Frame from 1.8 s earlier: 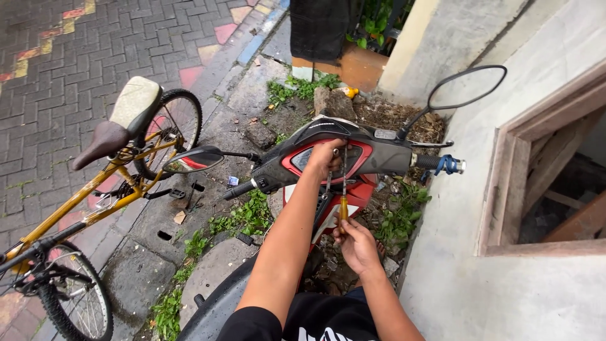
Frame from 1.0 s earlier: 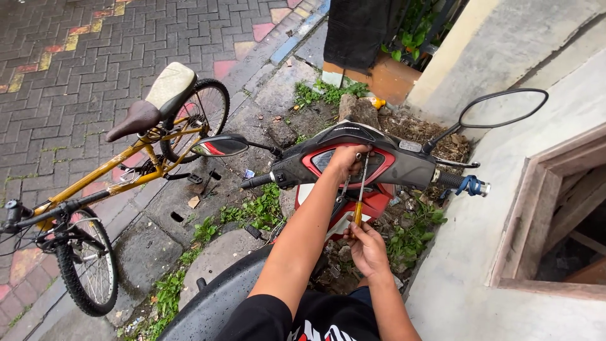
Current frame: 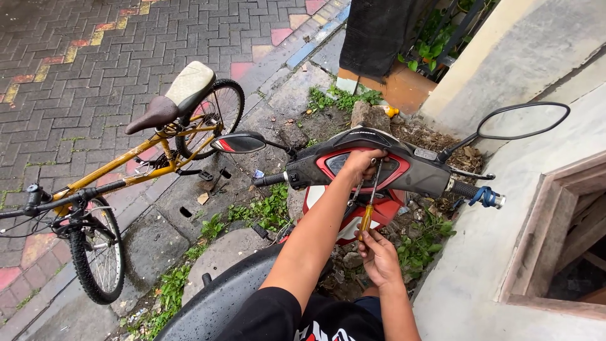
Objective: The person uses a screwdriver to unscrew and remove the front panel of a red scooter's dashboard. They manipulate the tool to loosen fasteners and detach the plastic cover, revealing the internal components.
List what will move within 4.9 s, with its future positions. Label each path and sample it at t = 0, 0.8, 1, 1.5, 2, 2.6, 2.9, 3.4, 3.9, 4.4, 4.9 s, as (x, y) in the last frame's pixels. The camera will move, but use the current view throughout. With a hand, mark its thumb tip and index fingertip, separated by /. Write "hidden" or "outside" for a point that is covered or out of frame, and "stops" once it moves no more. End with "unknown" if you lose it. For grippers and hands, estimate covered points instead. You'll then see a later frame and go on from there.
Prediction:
left hand: (385, 151)/(388, 159) (384, 152)/(388, 160) (385, 152)/(388, 161) (385, 152)/(387, 161) (385, 152)/(375, 159) stops
right hand: (364, 234)/(360, 229) (365, 239)/(359, 226) (362, 238)/(360, 229) (362, 237)/(356, 226) (359, 233)/(362, 228) (361, 233)/(361, 227) (368, 234)/(364, 228) (379, 231)/(372, 227) (373, 229)/(370, 233) (370, 225)/(367, 229) (377, 220)/(372, 225)

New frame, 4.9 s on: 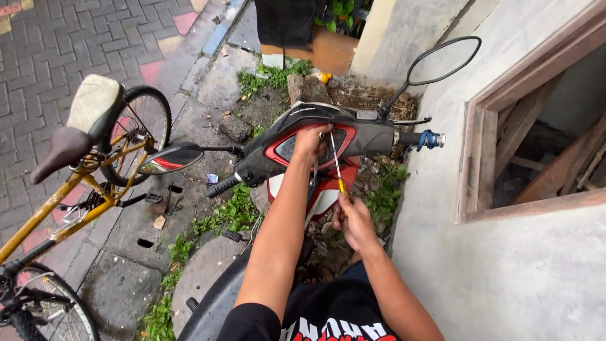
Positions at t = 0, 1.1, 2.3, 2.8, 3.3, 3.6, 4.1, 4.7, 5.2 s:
right hand: (343, 193)/(339, 199) (348, 190)/(350, 190) (353, 183)/(337, 193) (351, 185)/(335, 193) (346, 186)/(340, 191) (338, 189)/(338, 190) (340, 187)/(341, 190) stops

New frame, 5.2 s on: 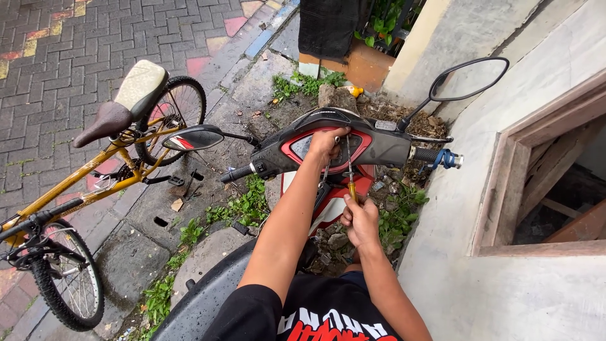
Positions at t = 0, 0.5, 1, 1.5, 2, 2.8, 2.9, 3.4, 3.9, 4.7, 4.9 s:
yellow-handled screwdriver: (350, 177) (352, 177) (352, 177) (352, 177) (351, 178) (350, 176) (350, 176) (349, 175) (353, 175) (348, 195) (344, 198)
left hand: (349, 129)/(337, 139) (349, 129)/(337, 139) (349, 130)/(337, 139) (348, 129)/(337, 139) (349, 129)/(338, 140) (349, 129)/(337, 139) (349, 130)/(337, 139) (348, 129)/(337, 138) (347, 129)/(336, 139) (324, 140)/(329, 149) (283, 160)/(293, 172)
right hand: (347, 193)/(351, 196) (350, 193)/(352, 196) (348, 193)/(351, 196) (346, 193)/(350, 196) (349, 191)/(348, 194) (350, 189)/(351, 194) (353, 190)/(349, 195) (351, 185)/(350, 180) (358, 181)/(348, 176) (353, 204)/(342, 200) (344, 211)/(339, 198)

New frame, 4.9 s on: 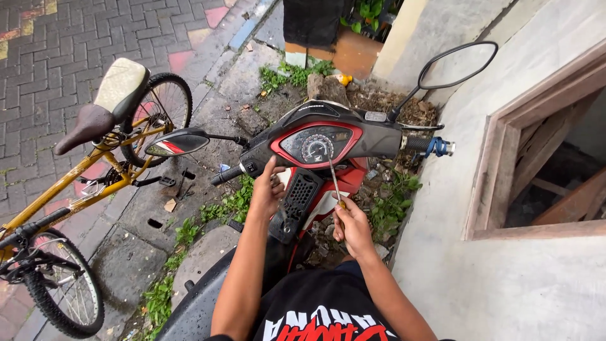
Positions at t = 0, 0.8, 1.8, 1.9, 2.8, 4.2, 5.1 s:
yellow-handled screwdriver: (338, 194) (305, 175) (303, 176) (303, 176) (303, 175) (296, 181) (298, 182)
left hand: (274, 159)/(285, 171) (273, 144)/(268, 132) (279, 144)/(263, 134) (279, 144)/(263, 133) (303, 163)/(307, 169) (299, 177)/(298, 180) (300, 183)/(304, 187)
right hand: (339, 207)/(333, 194) (307, 190)/(308, 176) (304, 191)/(306, 176) (301, 192)/(305, 174) (312, 190)/(310, 204) (301, 209)/(298, 214) (305, 213)/(304, 218)

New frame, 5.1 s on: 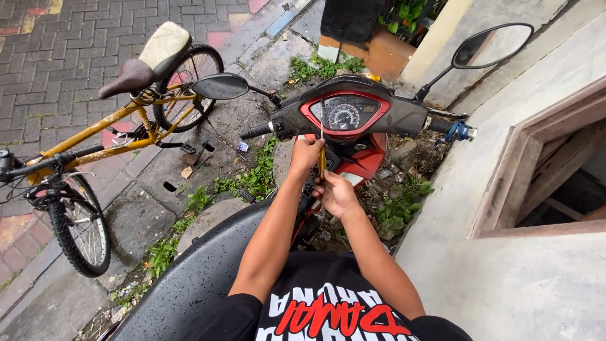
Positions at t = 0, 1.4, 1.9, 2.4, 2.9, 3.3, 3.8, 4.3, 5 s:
right hand: (323, 170)/(322, 174) (318, 169)/(318, 172) (318, 169)/(317, 171) (319, 167)/(316, 170) (322, 163)/(318, 168) (317, 160)/(316, 165) (320, 165)/(316, 165) (317, 170)/(312, 166) (317, 168)/(318, 167)

